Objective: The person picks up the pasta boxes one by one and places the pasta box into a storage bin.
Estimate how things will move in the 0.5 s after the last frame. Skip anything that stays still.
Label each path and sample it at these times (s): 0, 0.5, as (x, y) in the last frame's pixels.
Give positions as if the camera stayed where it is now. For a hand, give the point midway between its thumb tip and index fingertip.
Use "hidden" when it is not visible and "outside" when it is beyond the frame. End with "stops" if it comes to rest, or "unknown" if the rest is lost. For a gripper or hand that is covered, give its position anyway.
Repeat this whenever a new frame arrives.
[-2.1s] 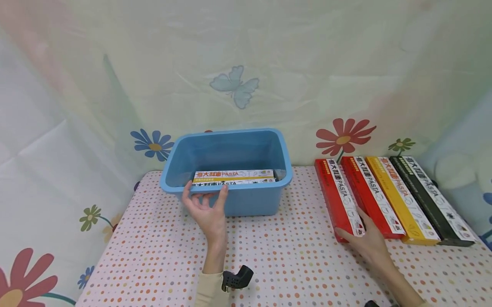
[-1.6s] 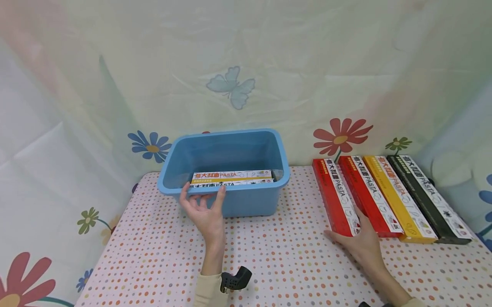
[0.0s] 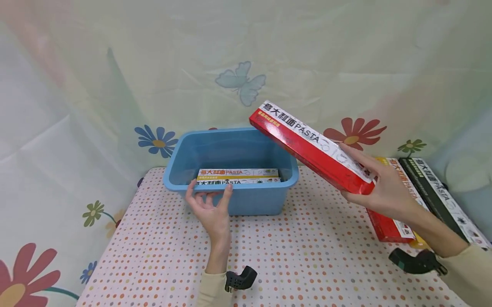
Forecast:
red pasta box: (312, 148) (253, 145)
right hand: (353, 171) (290, 150)

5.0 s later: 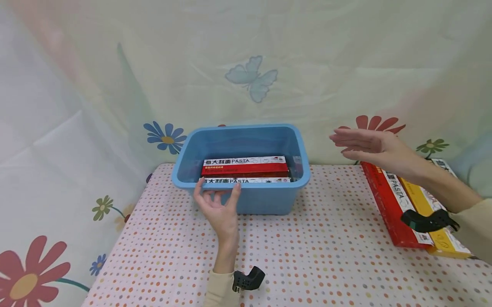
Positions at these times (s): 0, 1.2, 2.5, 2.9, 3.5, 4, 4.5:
red pasta box: (394, 203) (394, 203) (391, 198) (390, 198) (383, 189) (326, 153) (258, 148)
right hand: (351, 144) (429, 210) (412, 220) (416, 221) (411, 212) (368, 180) (301, 156)

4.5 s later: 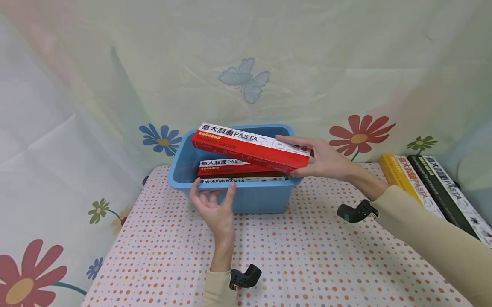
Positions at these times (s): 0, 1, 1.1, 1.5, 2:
red pasta box: (251, 148) (235, 170) stops
right hand: (294, 156) (268, 167) stops

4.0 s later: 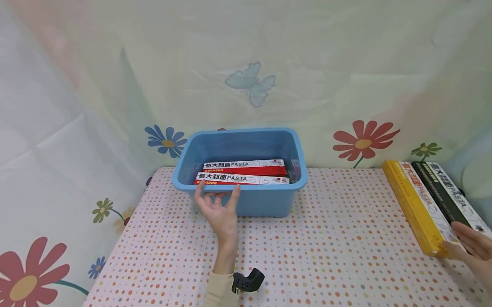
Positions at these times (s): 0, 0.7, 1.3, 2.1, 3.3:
yellow pasta box: (421, 207) (422, 207) (418, 207) (335, 150) hidden
right hand: (464, 230) (457, 238) (453, 237) (377, 172) unknown

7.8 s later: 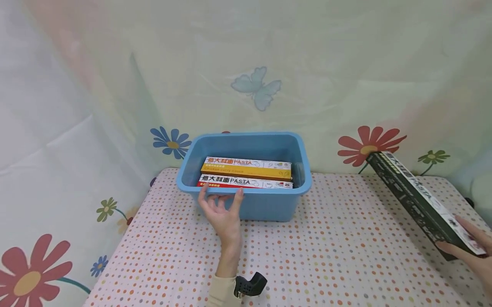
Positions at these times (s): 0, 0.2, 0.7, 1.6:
black pasta box: hidden (387, 183) (277, 155) (243, 172)

